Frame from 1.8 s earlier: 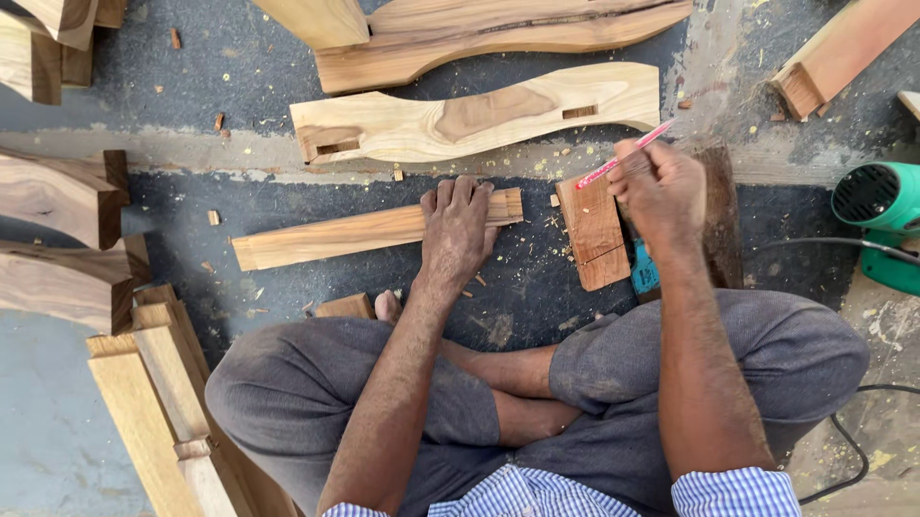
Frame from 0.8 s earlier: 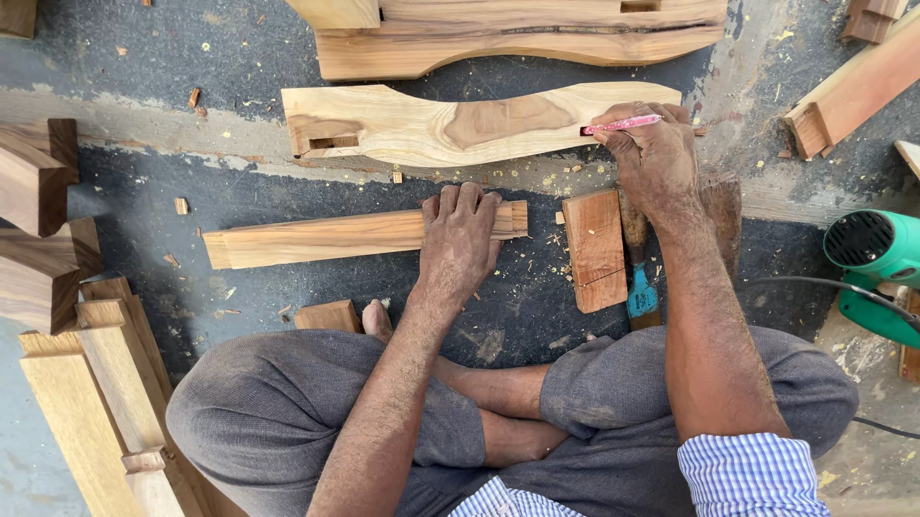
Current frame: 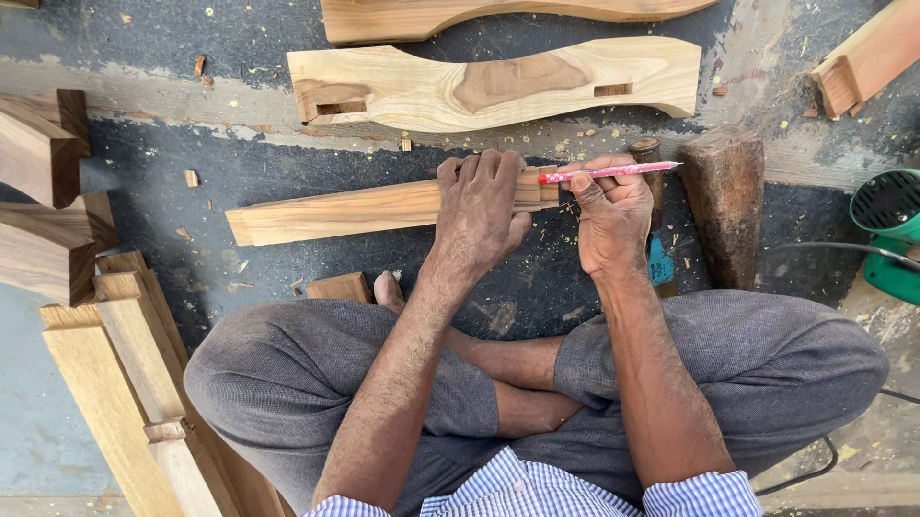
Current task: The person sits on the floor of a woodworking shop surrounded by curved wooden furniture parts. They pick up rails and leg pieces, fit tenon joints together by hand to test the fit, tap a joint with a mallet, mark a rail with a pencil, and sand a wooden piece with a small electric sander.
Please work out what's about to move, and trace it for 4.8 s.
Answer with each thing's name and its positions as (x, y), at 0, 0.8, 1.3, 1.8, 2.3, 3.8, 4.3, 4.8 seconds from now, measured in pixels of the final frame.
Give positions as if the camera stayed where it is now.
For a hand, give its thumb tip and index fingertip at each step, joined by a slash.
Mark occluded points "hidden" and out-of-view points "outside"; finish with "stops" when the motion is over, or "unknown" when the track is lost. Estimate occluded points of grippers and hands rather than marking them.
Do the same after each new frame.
pink pen: (609, 171) (613, 173) (611, 172) (678, 178) (631, 198) (612, 183) (611, 179) (605, 214)
left hand: (518, 215)/(513, 166) (521, 216)/(518, 167) (528, 218)/(522, 158) (524, 178)/(509, 164) (529, 219)/(516, 159) stops
right hand: (581, 172)/(594, 159) (580, 179)/(595, 169) (584, 180)/(600, 167) (657, 186)/(642, 158) (599, 182)/(589, 172) (560, 186)/(558, 174) (554, 188)/(551, 180) (564, 212)/(561, 205)

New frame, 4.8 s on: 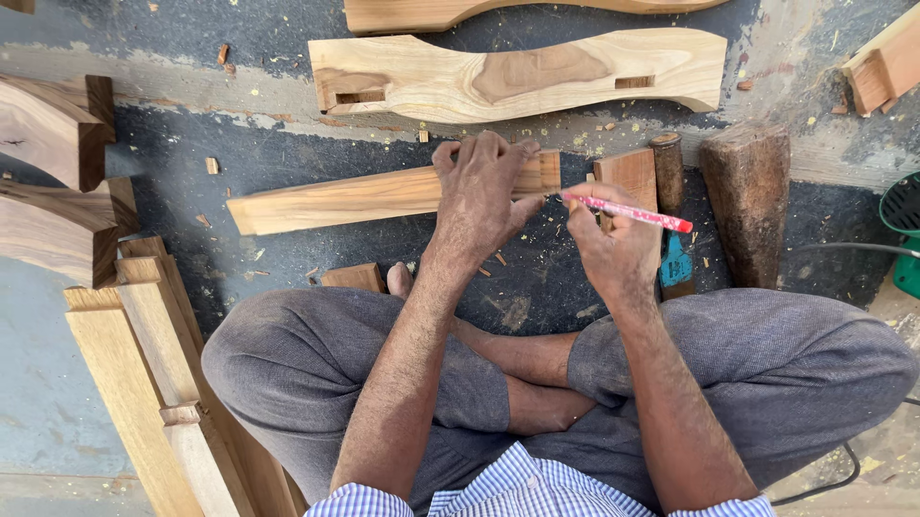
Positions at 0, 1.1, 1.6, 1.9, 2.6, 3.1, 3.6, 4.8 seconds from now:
pink pen: (624, 210) (595, 216) (673, 181) (698, 114) (697, 117) (684, 218) (726, 173) outside
straight wooden rail with tenons: (394, 194) (405, 195) (405, 194) (402, 198) (402, 196) (386, 86) (400, 191) (390, 222)
left hand: (543, 207)/(535, 146) (545, 213)/(536, 165) (543, 214)/(536, 166) (544, 215)/(534, 165) (534, 219)/(526, 163) (436, 163)/(368, 119) (385, 175)/(317, 176) (529, 228)/(525, 176)
right hand: (582, 207)/(578, 200) (563, 205)/(565, 184) (644, 154)/(635, 140) (655, 115)/(649, 102) (668, 110)/(664, 97) (682, 170)/(654, 145) (731, 138)/(710, 132) outside

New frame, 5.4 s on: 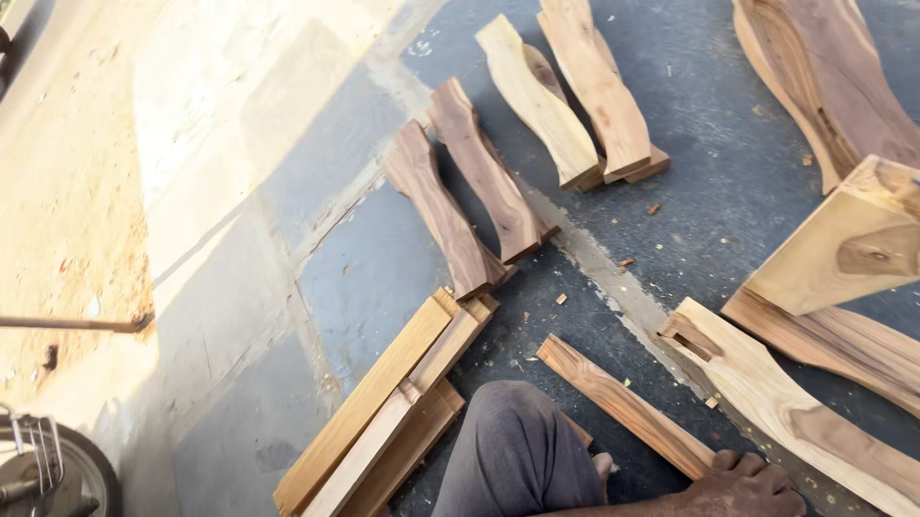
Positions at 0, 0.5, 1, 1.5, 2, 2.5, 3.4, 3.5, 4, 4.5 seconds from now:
straight wooden rail with tenons: (647, 424) (644, 447) (639, 451) (627, 450) (623, 448) (625, 445) (625, 444) (625, 444) (627, 443) (625, 432)
left hand: outside/(793, 514) outside outside outside outside outside outside outside outside outside/(784, 508)

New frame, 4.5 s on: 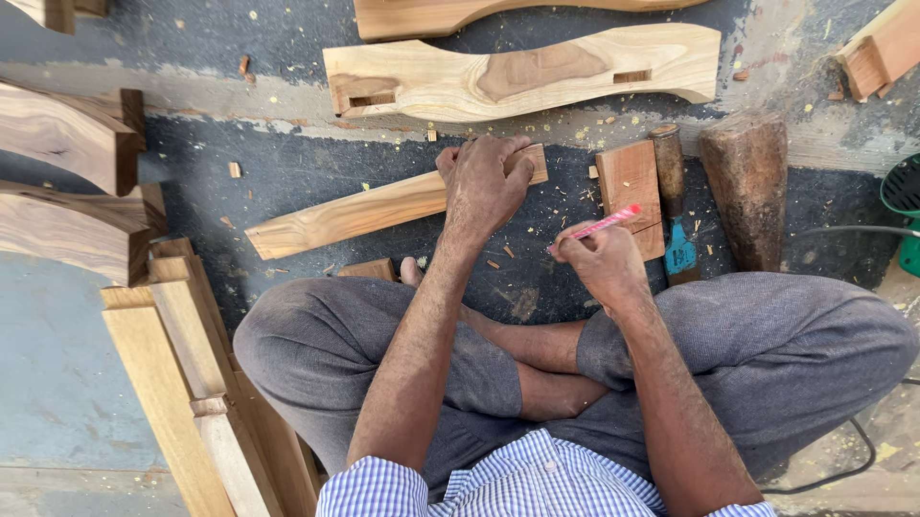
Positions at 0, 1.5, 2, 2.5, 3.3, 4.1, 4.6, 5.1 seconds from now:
pink pen: (594, 228) (598, 255) stops
straight wooden rail with tenons: (397, 203) (716, 148) (785, 101) (816, 108) (821, 102) (816, 110) (823, 111) (827, 115)
green power saw with plywood plate: (906, 204) (906, 204) (826, 207) (810, 233) (774, 231) (780, 231) (785, 231) (795, 227)
left hand: (531, 164)/(523, 144) (775, 189)/(745, 82) (877, 145)/(876, 65) (897, 156)/(906, 110) (905, 170)/(888, 143) (903, 180)/(885, 150) (909, 183)/(893, 153) (907, 189)/(893, 158)
right hand: (562, 241)/(556, 245) (916, 333)/(901, 305) (819, 255)/(828, 248) (749, 282)/(775, 272) (721, 272)/(746, 265) (721, 270)/(748, 264) stops

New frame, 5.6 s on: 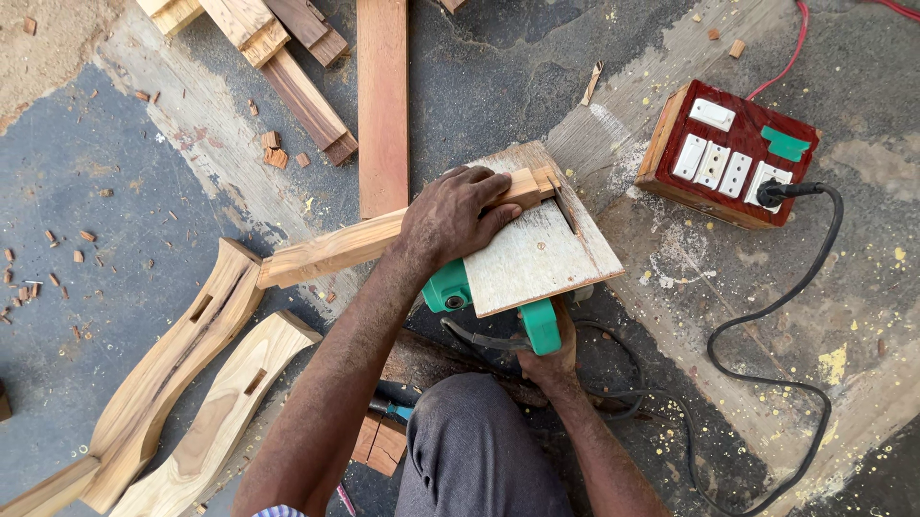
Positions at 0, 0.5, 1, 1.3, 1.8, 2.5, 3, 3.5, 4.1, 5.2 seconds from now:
straight wooden rail with tenons: (410, 227) (408, 250) (289, 317) (364, 388) (347, 226) (405, 206) (409, 210) (407, 221) (408, 235) outside
green power saw with plywood plate: (525, 251) (520, 247) (522, 250) (522, 250) (522, 250) (526, 256) (526, 255) (524, 254) (518, 253) (485, 273)
left hand: (520, 210)/(505, 183) (524, 234)/(508, 202) (122, 221)/(83, 192) (356, 394)/(268, 320) (432, 211)/(430, 166) (483, 198)/(478, 166) (485, 202)/(482, 169) (486, 211)/(483, 177) (488, 224)/(484, 188) (410, 507)/(360, 465)
right hand: (509, 329)/(523, 308) (507, 324)/(522, 301) (493, 434)/(509, 364) (509, 426)/(482, 394) (528, 342)/(545, 308) (518, 328)/(526, 319) (516, 330)/(525, 321) (517, 334)/(525, 315) (516, 335)/(522, 312) (534, 378)/(539, 333)

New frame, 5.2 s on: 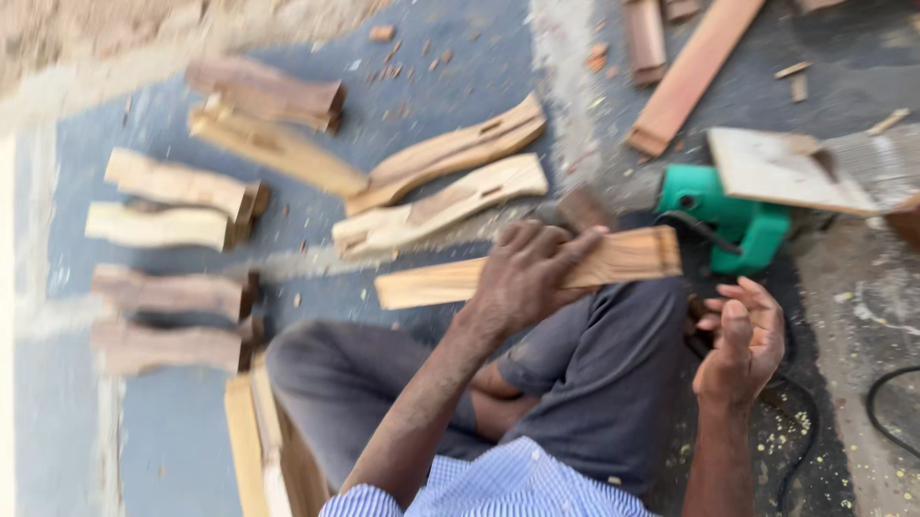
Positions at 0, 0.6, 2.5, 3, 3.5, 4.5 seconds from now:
straight wooden rail with tenons: (529, 270) (522, 283) hidden hidden (480, 140) (398, 111)
dark wooden mallet: (589, 213) (589, 213) (605, 216) (638, 170) (621, 186) (587, 216)
pale curved wooden piece with mortises: (440, 205) (440, 205) (440, 205) (440, 205) (440, 205) (457, 196)
left hand: (592, 299)/(603, 232) (497, 321)/(494, 287) unknown
right hand: (703, 307)/(724, 282) (591, 231)/(592, 218) (600, 253)/(631, 199) (612, 141)/(643, 96) unknown

